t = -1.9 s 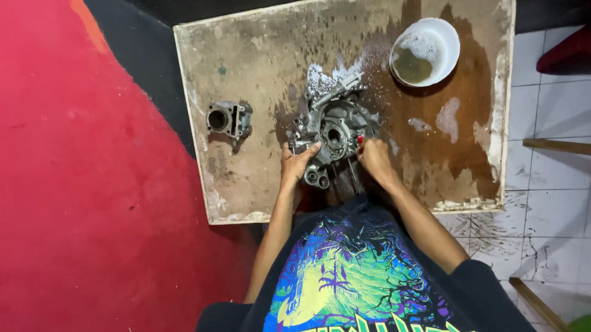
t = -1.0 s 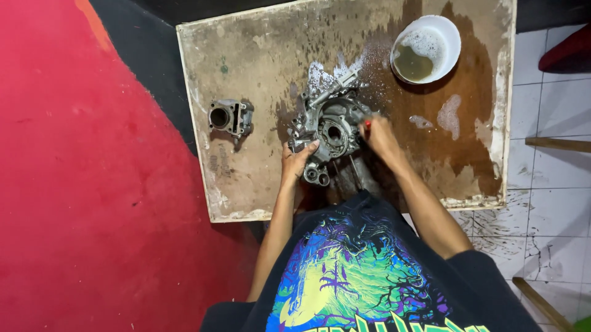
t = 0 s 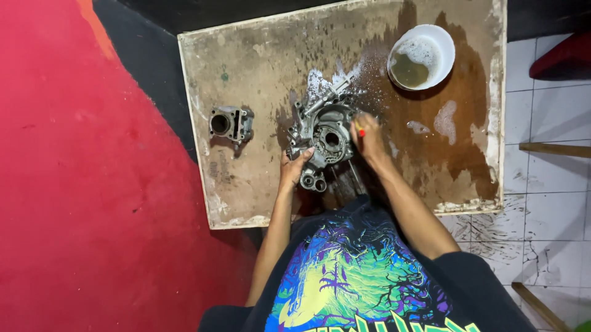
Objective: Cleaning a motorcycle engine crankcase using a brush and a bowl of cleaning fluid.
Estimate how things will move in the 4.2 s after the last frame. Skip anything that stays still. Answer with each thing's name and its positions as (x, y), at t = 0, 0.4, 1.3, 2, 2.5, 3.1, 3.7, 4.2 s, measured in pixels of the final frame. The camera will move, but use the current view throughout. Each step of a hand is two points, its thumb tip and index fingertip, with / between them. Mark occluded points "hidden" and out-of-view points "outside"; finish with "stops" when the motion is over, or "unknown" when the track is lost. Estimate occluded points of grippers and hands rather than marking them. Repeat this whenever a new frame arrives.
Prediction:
grey metal engine crankcase: (329, 136) (329, 136) (323, 139) (335, 117) (328, 100) (316, 103) (322, 100) (327, 108)
yellow paintbrush with red tip: (358, 129) (391, 129) (373, 135) (374, 134) (327, 137) (367, 129) (440, 60) (456, 56)
left hand: (311, 150)/(302, 145) (305, 151)/(299, 146) (304, 159)/(289, 161) (318, 133)/(304, 129) (304, 106)/(321, 106) (324, 113)/(323, 99) (322, 112)/(323, 103) (325, 115)/(326, 109)
right hand: (356, 122)/(355, 129) (380, 123)/(382, 119) (352, 134)/(358, 138) (357, 132)/(369, 119) (319, 128)/(345, 117) (350, 124)/(347, 116) (437, 60)/(440, 57) (448, 50)/(454, 48)

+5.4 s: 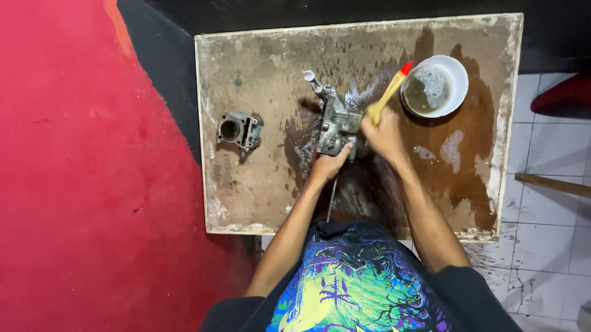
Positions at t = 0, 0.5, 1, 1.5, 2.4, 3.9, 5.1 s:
grey metal engine crankcase: (338, 126) (343, 128) (344, 103) (341, 82) (342, 161) (344, 160) (347, 157)
yellow paintbrush with red tip: (383, 100) (382, 79) (406, 81) (416, 71) (381, 138) (381, 156) (386, 149)
left hand: (350, 144)/(346, 138) (353, 149)/(343, 141) (356, 117)/(350, 111) (355, 101)/(341, 91) (351, 177)/(342, 158) (351, 178)/(346, 164) (352, 183)/(344, 165)
right hand: (370, 114)/(372, 115) (367, 90)/(371, 91) (388, 79)/(391, 75) (393, 67)/(396, 60) (365, 135)/(368, 128) (366, 161)/(365, 159) (370, 159)/(370, 158)

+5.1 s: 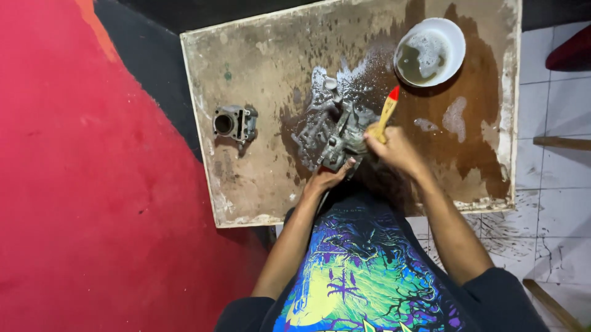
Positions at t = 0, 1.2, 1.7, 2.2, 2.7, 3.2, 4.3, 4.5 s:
grey metal engine crankcase: (346, 136) (341, 148) (348, 144) (341, 149) (339, 149) (346, 144) (348, 138) (347, 139)
yellow paintbrush with red tip: (382, 123) (343, 112) (356, 89) (355, 109) (348, 120) (364, 101) (371, 161) (391, 122)
left hand: (354, 163)/(345, 145) (354, 168)/(351, 152) (357, 161)/(350, 147) (354, 165)/(352, 152) (355, 162)/(353, 153) (359, 160)/(352, 145) (325, 153)/(346, 151) (327, 149)/(346, 148)
right hand: (367, 136)/(368, 135) (333, 126)/(337, 128) (344, 101)/(352, 101) (339, 126)/(335, 125) (333, 133)/(337, 131) (350, 108)/(353, 106) (356, 164)/(358, 165) (376, 121)/(374, 122)

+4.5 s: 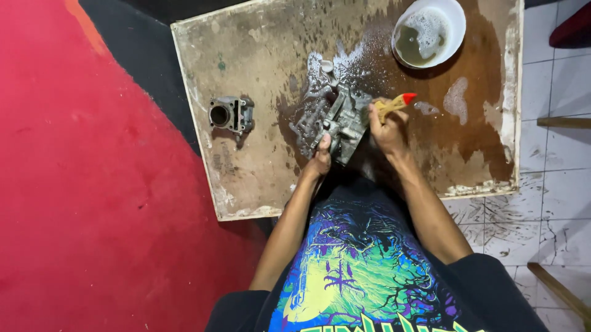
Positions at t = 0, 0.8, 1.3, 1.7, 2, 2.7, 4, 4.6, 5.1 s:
yellow paintbrush with red tip: (388, 107) (371, 149) (367, 149) (375, 146) (374, 148) (382, 147) (401, 101) (371, 130) (373, 137)
left hand: (323, 137)/(343, 136) (333, 131)/(348, 136) (329, 133)/(346, 129) (331, 134)/(348, 131) (331, 134)/(350, 131) (331, 133)/(350, 131) (333, 136)/(342, 126) (334, 138)/(344, 127) (337, 139)/(343, 130)
right hand: (372, 107)/(370, 108) (351, 140)/(356, 142) (346, 143)/(349, 138) (356, 145)/(359, 139) (361, 152)/(364, 148) (362, 148)/(364, 142) (383, 104)/(384, 102) (358, 132)/(359, 127) (363, 133)/(362, 132)

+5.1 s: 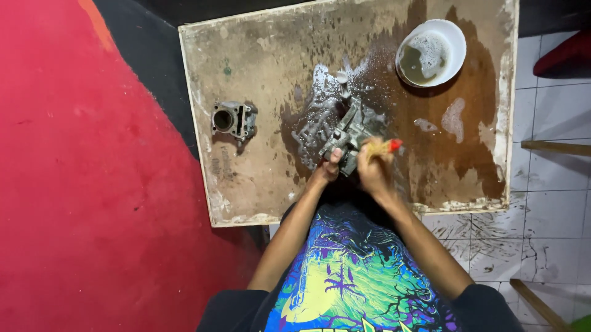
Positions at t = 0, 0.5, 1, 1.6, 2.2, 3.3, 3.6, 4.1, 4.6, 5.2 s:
yellow paintbrush with red tip: (379, 149) (366, 148) (393, 131) (366, 128) (446, 63) (481, 71) (483, 61) (372, 152) (364, 147) (333, 135)
left hand: (339, 151)/(345, 143) (353, 159)/(360, 149) (363, 173)/(363, 160) (363, 167)/(363, 148) (359, 171)/(357, 158) (360, 169)/(356, 153) (361, 169)/(358, 157) (364, 174)/(363, 154) (363, 173)/(362, 154) (364, 174)/(363, 160)
right hand: (369, 144)/(369, 144) (351, 143)/(351, 142) (374, 133)/(374, 127) (350, 132)/(351, 126) (440, 63)/(446, 55) (482, 58)/(474, 58) (473, 48)/(471, 50) (349, 152)/(348, 143) (343, 143)/(345, 139) (323, 137)/(324, 131)

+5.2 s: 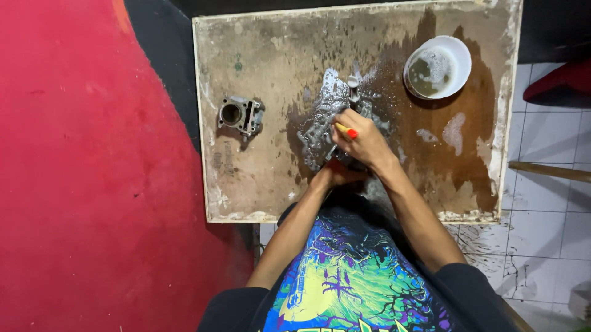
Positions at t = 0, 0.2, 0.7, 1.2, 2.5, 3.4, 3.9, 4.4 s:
grey metal engine crankcase: (351, 146) (357, 129) (355, 138) (350, 143) (358, 145) stops
yellow paintbrush with red tip: (344, 129) (344, 147) (387, 124) (373, 127) (389, 84) (380, 91) (372, 77) (377, 92)
left hand: (363, 173)/(363, 159) (358, 166)/(357, 161) (363, 174)/(360, 146) (363, 177)/(364, 155) (365, 178)/(365, 164) (364, 174)/(359, 149) (365, 174)/(364, 160) (367, 175)/(365, 157)
right hand: (334, 130)/(335, 124) (336, 148)/(336, 141) (367, 123)/(372, 125) (349, 134)/(349, 131) (375, 88)/(368, 77) (371, 94)/(370, 90) (363, 93)/(367, 88) (369, 97)/(358, 85)

